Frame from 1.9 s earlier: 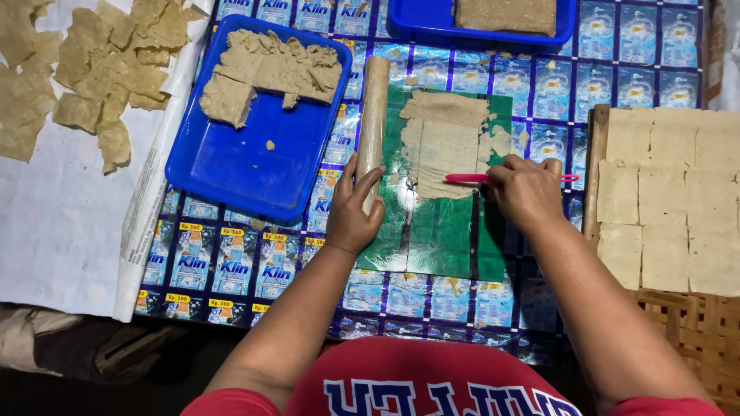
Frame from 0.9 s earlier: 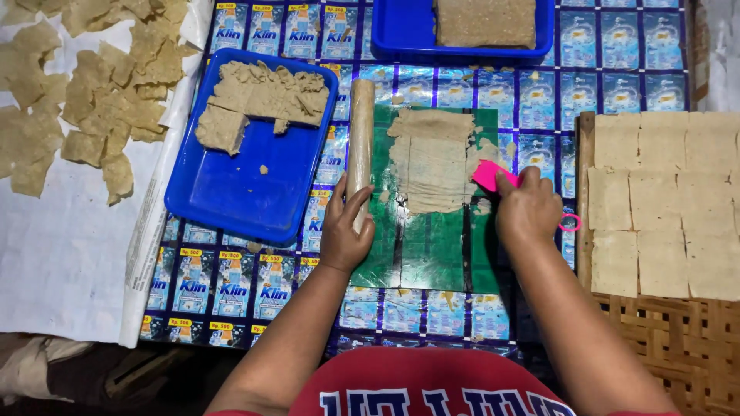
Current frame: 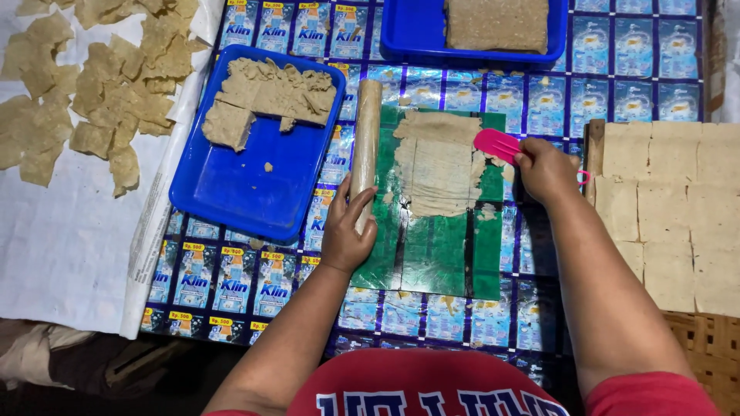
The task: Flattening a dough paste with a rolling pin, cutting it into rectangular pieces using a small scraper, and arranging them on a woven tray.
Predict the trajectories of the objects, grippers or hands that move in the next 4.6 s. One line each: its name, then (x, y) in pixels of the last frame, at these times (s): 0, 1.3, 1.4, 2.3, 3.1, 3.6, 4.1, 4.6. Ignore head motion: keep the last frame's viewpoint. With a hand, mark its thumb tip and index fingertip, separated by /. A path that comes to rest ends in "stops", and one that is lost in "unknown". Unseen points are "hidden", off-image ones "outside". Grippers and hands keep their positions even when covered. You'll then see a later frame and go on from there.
pink plastic scraper: (526, 157) (554, 186) (552, 182) (501, 159) (512, 178) (496, 244) (466, 271) (519, 265)
left hand: (372, 216)/(378, 188) (369, 221)/(374, 190) (368, 221)/(374, 191) (369, 220)/(374, 191) (369, 222)/(374, 193) (373, 219)/(378, 191) (380, 215)/(383, 189) (439, 223)/(457, 203)
right hand: (521, 157)/(520, 151) (551, 190)/(545, 181) (545, 186)/(543, 175) (493, 170)/(493, 161) (505, 182)/(510, 177) (488, 240)/(494, 250) (467, 275)/(463, 261) (516, 271)/(500, 257)

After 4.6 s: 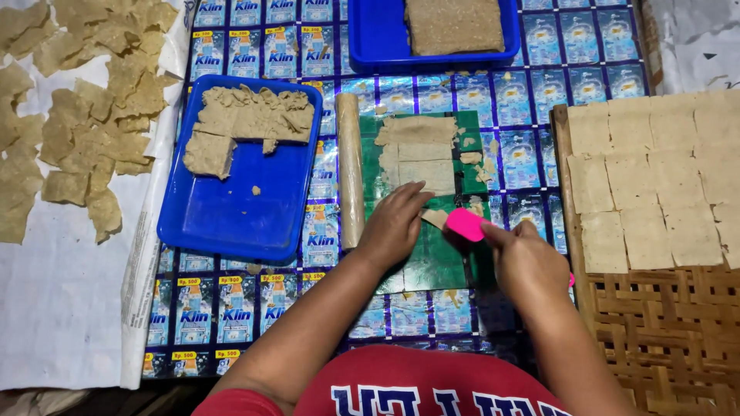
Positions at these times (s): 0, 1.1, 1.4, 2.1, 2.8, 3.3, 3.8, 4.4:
pink plastic scraper: (499, 245) (490, 208) (508, 208) (508, 208) (508, 208) (508, 208) (508, 208) (521, 202)
rectangular dough piece: (427, 176) (407, 166) (425, 174) (593, 282) outside outside outside hidden
left hand: (418, 215)/(432, 193) (402, 158)/(403, 151) (413, 166)/(412, 154) (583, 253)/(575, 258) (628, 288)/(633, 291) (633, 283)/(641, 285) (632, 291)/(639, 287) (467, 240)/(470, 220)
right hand: (496, 248)/(479, 238) (474, 229)/(475, 204) (471, 187)/(453, 180) (639, 291)/(622, 274) outside outside outside (534, 212)/(522, 201)

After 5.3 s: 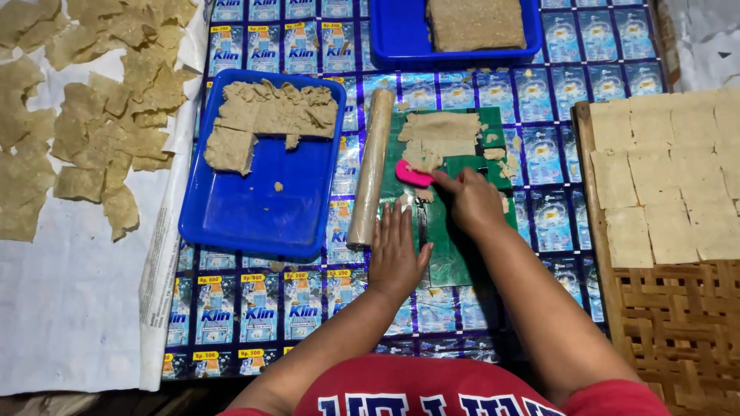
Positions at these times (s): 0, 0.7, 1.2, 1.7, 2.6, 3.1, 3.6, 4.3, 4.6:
wooden rolling pin: (371, 168) (371, 168) (371, 168) (371, 168) (371, 168) (371, 168) (367, 156) (430, 150) (430, 145)
pink plastic scraper: (442, 183) (541, 207) (537, 177) (538, 126) (596, 104) stops
flattened dough sheet: (437, 136) (451, 134) (451, 134) (451, 136) (466, 144) (454, 163) (448, 128) (480, 76) (480, 76)
left hand: (431, 244)/(408, 210) (441, 226)/(418, 197) (440, 176)/(411, 139) (411, 140)/(421, 104) (452, 159)/(443, 122) (438, 193)/(437, 148) (417, 151)/(404, 114) (417, 166)/(419, 135) (411, 119)/(395, 127)
right hand: (458, 195)/(430, 183) (539, 226)/(525, 209) (496, 214)/(516, 184) (519, 148)/(515, 142) (470, 157)/(475, 120) (452, 191)/(448, 155) (455, 164)/(452, 123) (458, 124)/(480, 135) (465, 117)/(472, 132)

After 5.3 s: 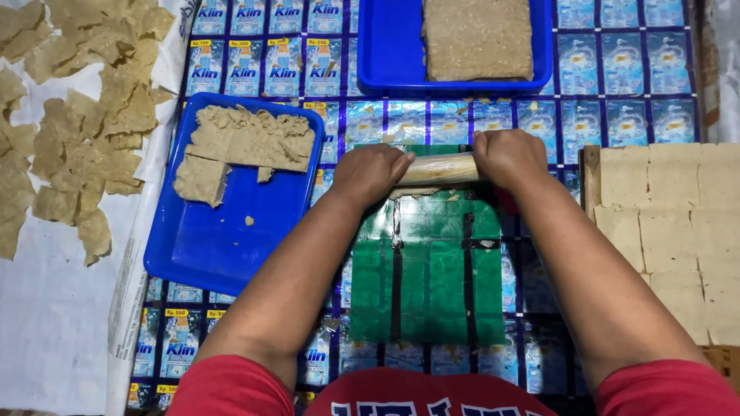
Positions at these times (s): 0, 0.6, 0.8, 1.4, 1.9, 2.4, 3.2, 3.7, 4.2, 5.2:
wooden rolling pin: (437, 170) (428, 173) (424, 161) (424, 168) (420, 170) (413, 166) (416, 181) (415, 194) (412, 219) (408, 211)
left hand: (410, 155)/(403, 163) (393, 197)/(403, 159) (390, 181)/(401, 143) (388, 188)/(395, 157) (391, 149)/(379, 151) (395, 160)/(375, 155) (380, 159)/(374, 145) (385, 172)/(382, 148) (384, 196)/(377, 170) (379, 180)/(373, 154)
right hand: (478, 137)/(481, 150) (462, 136)/(479, 163) (473, 124)/(480, 145) (458, 142)/(476, 171) (463, 147)/(471, 160) (452, 160)/(472, 164) (463, 154)/(470, 142) (451, 170)/(464, 138) (450, 183)/(466, 154) (448, 168)/(455, 140)

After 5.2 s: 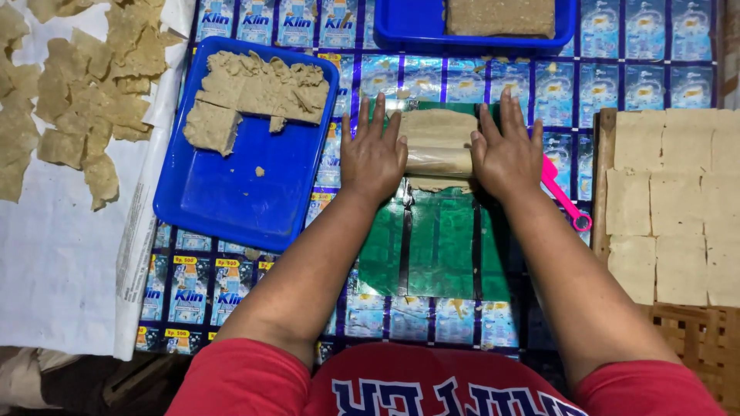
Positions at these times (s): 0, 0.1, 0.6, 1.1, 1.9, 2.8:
wooden rolling pin: (439, 161) (442, 163) (446, 124) (436, 165) (435, 133) (432, 178)
left hand: (403, 138)/(398, 113) (410, 149)/(404, 121) (410, 143)/(406, 106) (389, 104)/(377, 68) (392, 109)/(385, 71) (401, 201)/(397, 163)
right hand: (474, 134)/(482, 107) (474, 142)/(485, 112) (478, 148)/(479, 103) (513, 93)/(523, 83) (469, 93)/(482, 59) (461, 212)/(477, 169)

